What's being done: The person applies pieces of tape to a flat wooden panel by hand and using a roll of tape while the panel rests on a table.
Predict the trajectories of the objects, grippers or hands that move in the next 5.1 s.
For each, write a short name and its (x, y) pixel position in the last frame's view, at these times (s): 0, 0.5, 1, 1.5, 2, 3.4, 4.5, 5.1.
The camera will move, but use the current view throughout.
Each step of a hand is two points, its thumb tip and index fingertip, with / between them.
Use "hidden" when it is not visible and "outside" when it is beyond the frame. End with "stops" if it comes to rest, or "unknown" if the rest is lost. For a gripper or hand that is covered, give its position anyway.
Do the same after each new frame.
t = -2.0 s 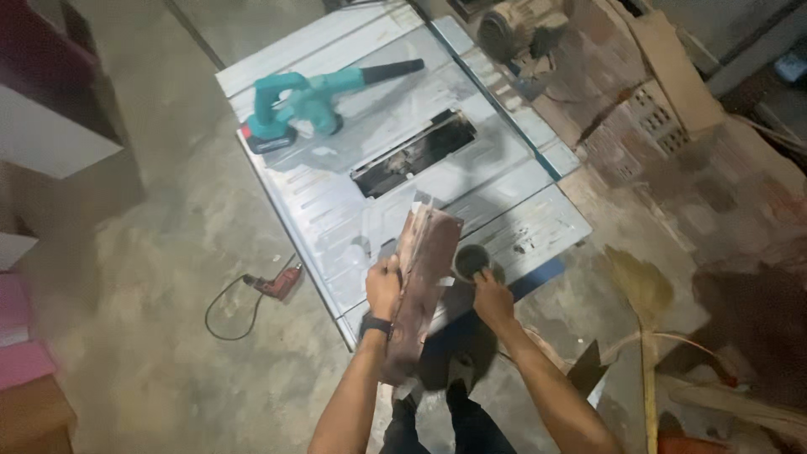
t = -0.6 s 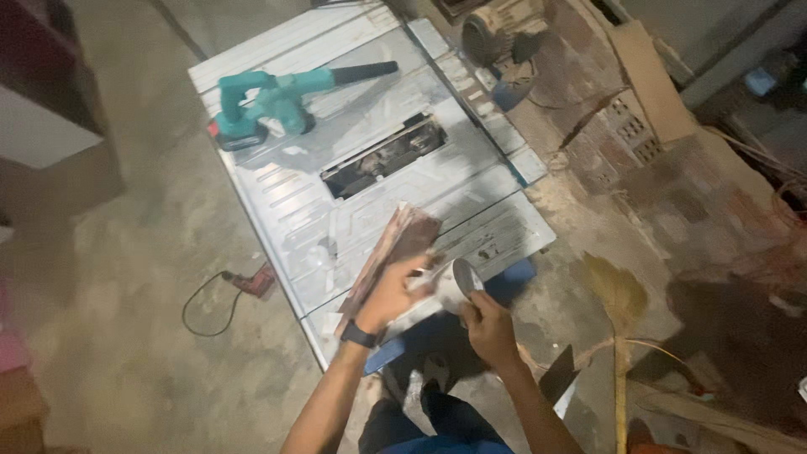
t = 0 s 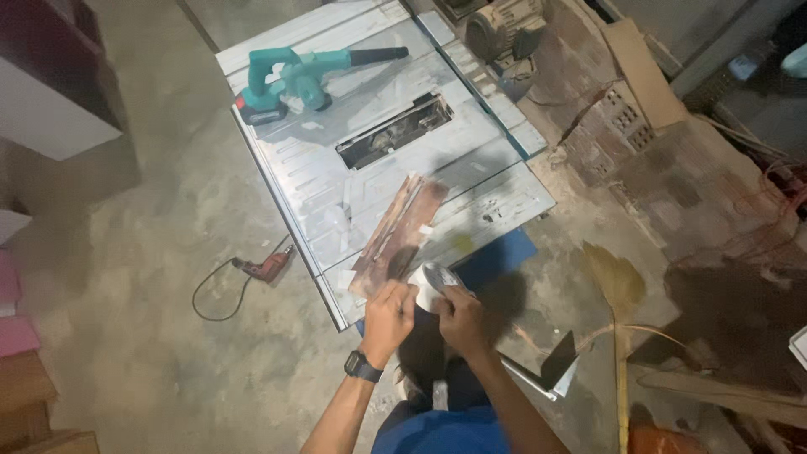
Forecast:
roll of white tape: (434, 286) (466, 262) (481, 245) (483, 210) (480, 201) stops
small piece of white tape: hidden hidden hidden (414, 230) (433, 215) (440, 189) stops
left hand: (412, 296)/(415, 302) (453, 271)/(448, 278) (469, 248)/(473, 257) (414, 241)/(418, 240) (432, 229)/(432, 223) (455, 238)/(439, 203) stops
right hand: (439, 304)/(440, 305) (469, 281)/(474, 284) (483, 260)/(489, 264) (487, 234)/(486, 232) (465, 215)/(463, 209) (440, 193)/(439, 195) (447, 192)/(448, 195) (440, 197)/(442, 194)

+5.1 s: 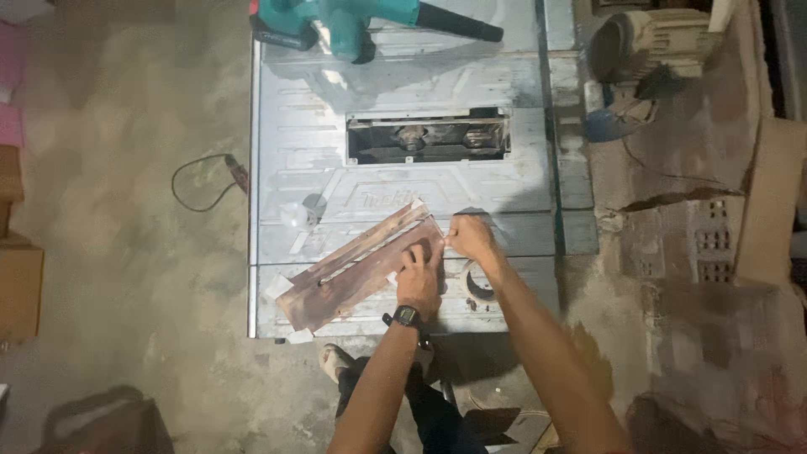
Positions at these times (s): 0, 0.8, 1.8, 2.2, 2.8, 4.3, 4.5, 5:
roll of white tape: (480, 281) (489, 274) (449, 310) (453, 316) (450, 317) (477, 282) stops
small piece of white tape: hidden hidden hidden hidden hidden (366, 283) (363, 283) (365, 236)
left hand: (435, 299)/(442, 250) (430, 276)/(440, 253) (420, 336)/(417, 343) (433, 339)/(423, 316) (429, 328)/(428, 331) (365, 287)/(365, 279) (364, 285)/(364, 276) (345, 273)/(343, 259)
right hand: (445, 243)/(450, 240) (471, 301)/(477, 299) (442, 342)/(454, 340) (445, 340)/(457, 326) (447, 323)/(447, 327) (377, 291)/(384, 270) (367, 286)/(369, 281) (374, 243)/(371, 238)

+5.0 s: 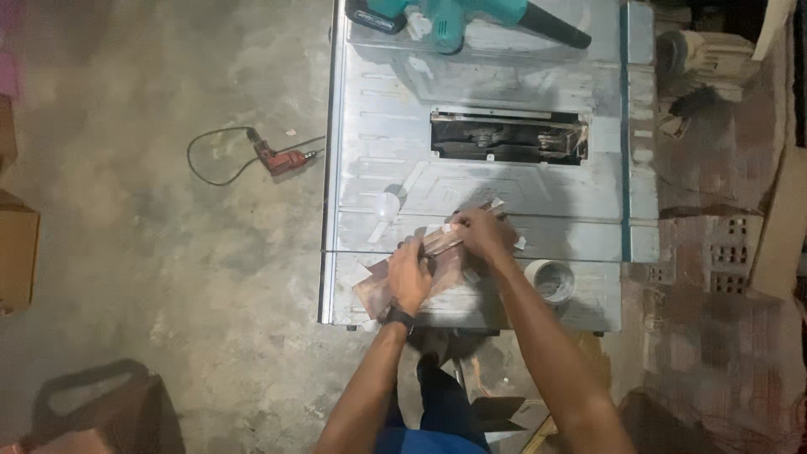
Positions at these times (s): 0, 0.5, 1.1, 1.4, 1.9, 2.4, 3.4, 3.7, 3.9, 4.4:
brown slotted wooden panel: (435, 259) (435, 259) (435, 259) (435, 259) (435, 259) (435, 259) (446, 256) (442, 258) (435, 250) (373, 219)
left hand: (426, 263)/(425, 249) (428, 272)/(441, 232) (439, 270)/(445, 232) (436, 269)/(446, 235) (431, 264)/(444, 239) (434, 259)/(452, 230) (439, 304)/(435, 254) (430, 293)/(435, 253) (408, 278)/(421, 256) (332, 250)/(344, 232)
right hand: (458, 235)/(453, 231) (456, 232)/(454, 235) (450, 228)/(448, 235) (452, 230)/(448, 237) (462, 231)/(460, 238) (461, 242)/(453, 226) (489, 400)/(496, 382) (484, 412)/(493, 394) (462, 400)/(471, 381) (415, 242)/(414, 219)

